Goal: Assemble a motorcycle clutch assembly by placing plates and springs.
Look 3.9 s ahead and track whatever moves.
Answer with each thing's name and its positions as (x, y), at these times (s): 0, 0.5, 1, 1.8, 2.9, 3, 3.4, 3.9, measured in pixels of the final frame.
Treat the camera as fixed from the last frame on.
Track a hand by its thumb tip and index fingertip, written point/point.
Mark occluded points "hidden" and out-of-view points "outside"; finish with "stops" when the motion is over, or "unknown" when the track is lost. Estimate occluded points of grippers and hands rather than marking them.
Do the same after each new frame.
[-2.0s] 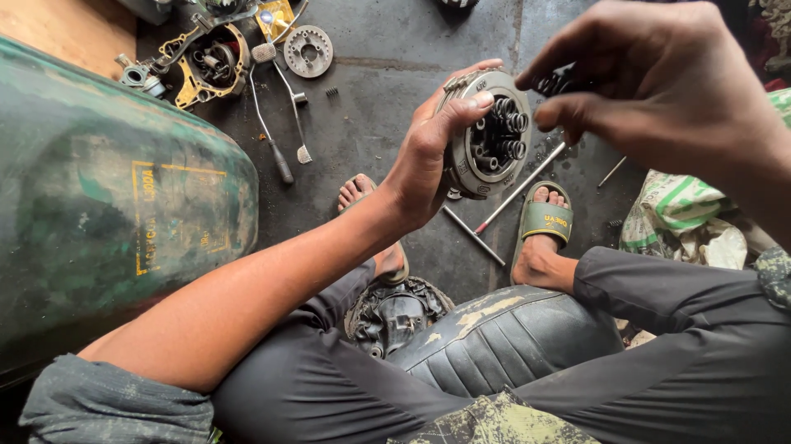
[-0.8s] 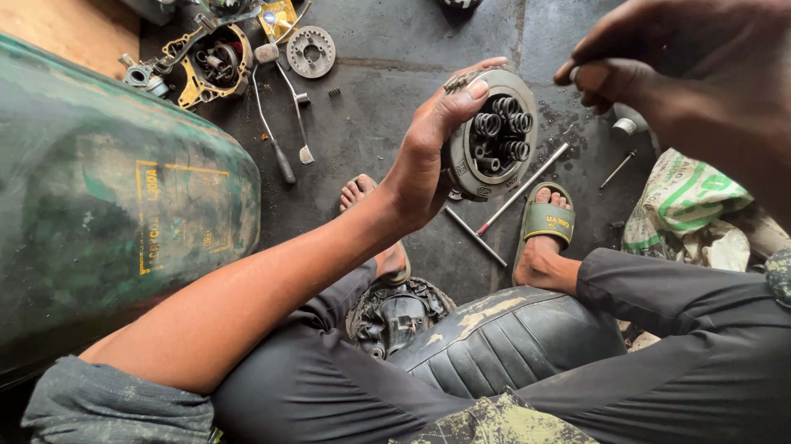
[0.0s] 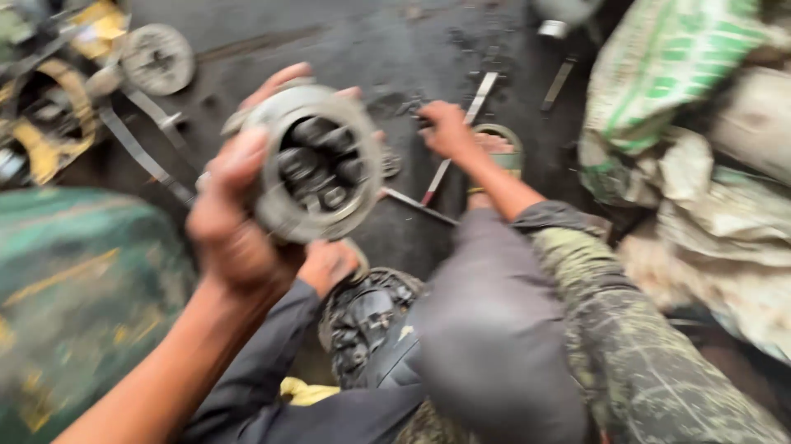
round metal clutch assembly: (309, 163) (247, 144) (225, 163) hidden (69, 179) (70, 166) (72, 160) (299, 131)
clutch coil spring: (298, 168) (222, 155) hidden hidden (49, 191) (52, 179) (60, 166) (286, 126)
left hand: (260, 132)/(301, 63) (157, 143)/(216, 56) (62, 250)/(121, 178) (109, 211)/(159, 179) outside/(39, 94) outside/(38, 80) outside/(16, 63) (218, 111)/outside
right hand: (423, 129)/(421, 112) (540, 135)/(536, 113) (490, 149)/(482, 134) (496, 135)/(491, 129) (272, 96)/(262, 77) (268, 100)/(259, 80) (240, 52)/(217, 39) (369, 218)/(350, 195)

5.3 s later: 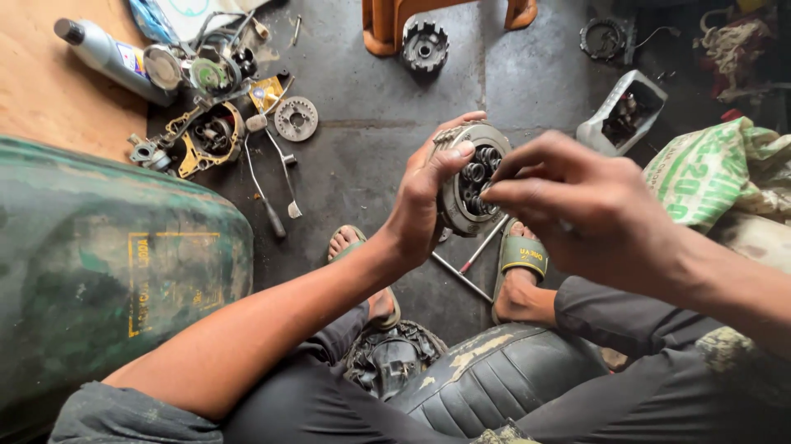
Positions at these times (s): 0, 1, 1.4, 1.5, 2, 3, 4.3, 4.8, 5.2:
round metal clutch assembly: (473, 179) (473, 170) (471, 169) (468, 169) (436, 169) (428, 161) (457, 202) (451, 199) (446, 195)
round lifter plate with bearing: (444, 233) (444, 233) (444, 233) (444, 233) (444, 233) (490, 58) (465, 205) (461, 202) (454, 198)
clutch coil spring: (473, 173) (474, 165) (475, 163) (472, 163) (426, 161) (419, 154) hidden hidden hidden
clutch coil spring: (489, 197) hidden hidden hidden (449, 196) (441, 188) hidden hidden hidden
clutch coil spring: hidden (472, 193) (472, 190) (470, 189) (431, 188) (423, 180) hidden hidden hidden
left hand: (461, 148)/(482, 116) (461, 143)/(482, 105) (458, 142)/(480, 104) (457, 141)/(476, 103) (405, 144)/(432, 103) (399, 137)/(427, 93) (425, 164)/(468, 143) (418, 165)/(459, 139) (409, 162)/(452, 135)
right hand: (510, 208)/(495, 192) (496, 206)/(480, 196) (489, 196)/(477, 187) (483, 196)/(471, 188) (506, 97)/(532, 101) (530, 54)/(519, 51) (482, 176)/(482, 155) (475, 245)/(445, 188) unknown

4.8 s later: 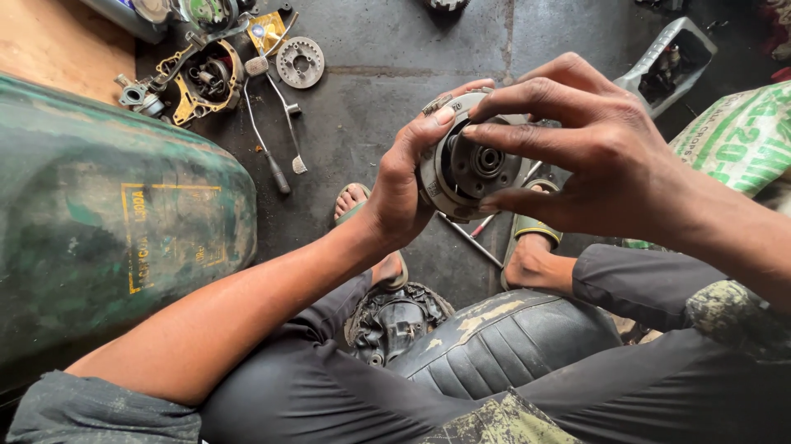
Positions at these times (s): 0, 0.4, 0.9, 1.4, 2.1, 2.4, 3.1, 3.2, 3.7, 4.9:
round metal clutch assembly: (473, 157) (468, 151) (445, 144) (446, 142) (469, 156) stops
round lifter plate with bearing: (486, 160) (479, 154) (452, 145) (452, 140) (479, 159) stops
small steel bolt: hidden hidden hidden hidden (504, 122) (502, 131) (485, 127) (485, 126) (499, 134) hidden
left hand: (440, 114)/(488, 86) (430, 109)/(480, 81) (409, 106)/(453, 77) (409, 106)/(454, 74) (437, 114)/(485, 85) (440, 116)/(489, 85) (439, 115)/(487, 83) (439, 116)/(486, 83) (450, 118)/(493, 87) (449, 118)/(485, 88)

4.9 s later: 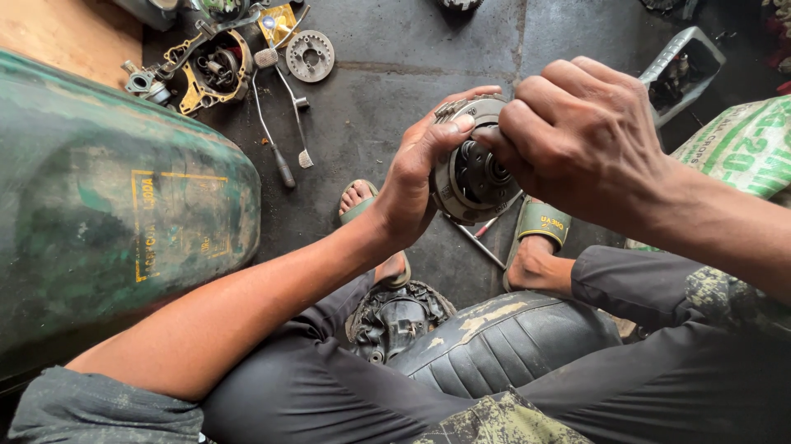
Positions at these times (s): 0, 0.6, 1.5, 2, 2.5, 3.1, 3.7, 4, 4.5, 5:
round metal clutch assembly: (477, 160) (479, 159) (476, 156) (475, 154) (473, 147) (468, 139) (466, 135) (464, 138) (462, 137) (457, 135)
round lifter plate with bearing: (492, 169) (495, 164) (493, 159) (491, 159) (488, 151) (482, 143) (481, 140) (478, 142) (477, 140) (470, 139)
small steel bolt: hidden (499, 131) (500, 131) (498, 128) (496, 125) (489, 118) (487, 114) (485, 117) (483, 115) (475, 114)
left hand: (458, 122)/(495, 92) (458, 121)/(496, 93) (452, 118)/(491, 87) (454, 117)/(489, 88) (450, 112)/(483, 84) (445, 106)/(476, 78) (443, 102)/(475, 75) (441, 104)/(473, 77) (438, 104)/(468, 77) (431, 102)/(462, 80)
right hand: (483, 136)/(525, 130) (512, 152)/(507, 125) (510, 134)/(540, 118) (495, 127)/(543, 133) (539, 135)/(530, 119) (490, 147)/(498, 149) (509, 143)/(508, 142) (484, 137)/(494, 142) (487, 135)/(493, 143) (472, 129)/(475, 131)

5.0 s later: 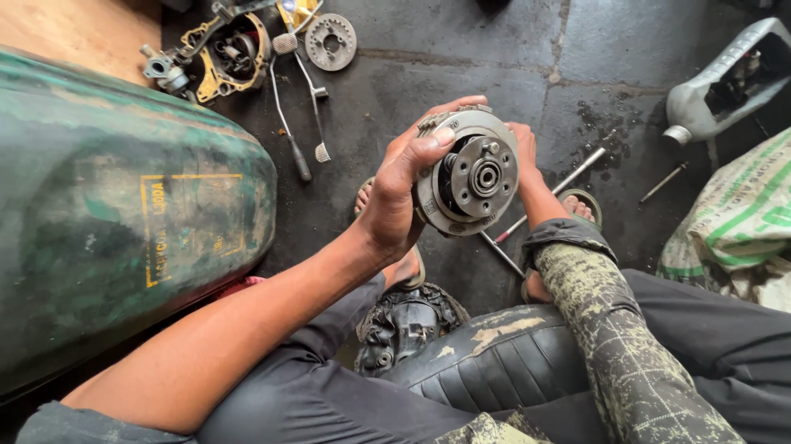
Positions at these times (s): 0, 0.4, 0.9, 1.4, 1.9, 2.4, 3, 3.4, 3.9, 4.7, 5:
round metal clutch assembly: (470, 170) (469, 169) (479, 169) (484, 164) (479, 157) (473, 148) (459, 137) (474, 152) (517, 176) stops
round lifter plate with bearing: (484, 175) (483, 174) (495, 169) (500, 160) (497, 151) (493, 143) (476, 127) (494, 145) (538, 177) stops
small steel bolt: (492, 148) (491, 145) (501, 137) (504, 128) (500, 117) (495, 110) (477, 95) (496, 113) (552, 143) stops
small steel bolt: hidden (534, 119) (601, 107) (526, 186) (512, 192) (504, 181) (482, 168) (494, 187) hidden hidden (540, 215)
left hand: (441, 136)/(481, 104) (438, 136)/(484, 98) (445, 129)/(491, 94) (446, 120)/(488, 92) (440, 113)/(481, 92) (436, 108)/(476, 91) (419, 97)/(464, 84) (436, 112)/(482, 82) (484, 137)/(529, 90) (492, 141)/(536, 91) (494, 141)/(532, 94)
right hand: (495, 129)/(498, 131) (541, 93)/(533, 102) (629, 102)/(614, 90) (549, 183)/(558, 176) (515, 191)/(538, 184) (508, 181)/(528, 164) (479, 173)/(520, 146) (494, 195)/(553, 191) (556, 234)/(599, 242) (560, 230)/(589, 231) (549, 221)/(588, 227)

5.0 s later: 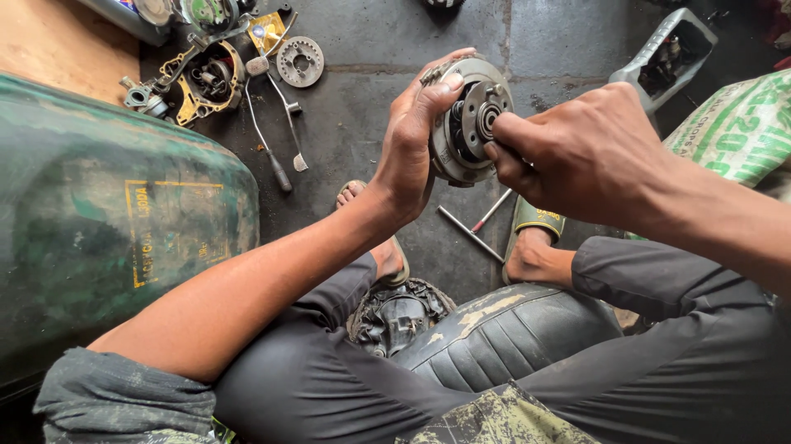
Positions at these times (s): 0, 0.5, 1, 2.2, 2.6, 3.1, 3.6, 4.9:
round metal clutch assembly: (471, 121) (455, 118) (456, 122) (457, 106) (458, 103) (458, 105) (463, 106) (461, 117)
round lifter plate with bearing: (487, 120) (470, 117) (472, 123) (472, 102) (474, 96) (475, 98) (479, 102) (479, 116)
small steel bolt: (494, 90) (474, 86) (477, 93) (476, 71) (476, 66) (478, 69) (484, 72) (487, 85)
small steel bolt: (493, 148) (477, 145) (479, 151) (479, 132) (481, 126) (484, 128) (487, 131) (487, 144)
small steel bolt: hidden hidden (539, 106) (501, 113) (496, 110) (497, 108) (500, 117) (500, 129)
left hand: (446, 85)/(472, 54) (428, 84)/(454, 54) (432, 86)/(458, 60) (424, 64)/(463, 54) (426, 56)/(465, 60) (428, 58)/(466, 61) (432, 61)/(468, 49) (434, 76)/(468, 52)
right hand: (501, 152)/(531, 150) (577, 67)/(571, 83) (538, 112)/(521, 111) (515, 139)/(507, 103) (506, 120)/(514, 102) (495, 110)/(526, 112) (521, 124)/(513, 101) (510, 133)/(528, 127)

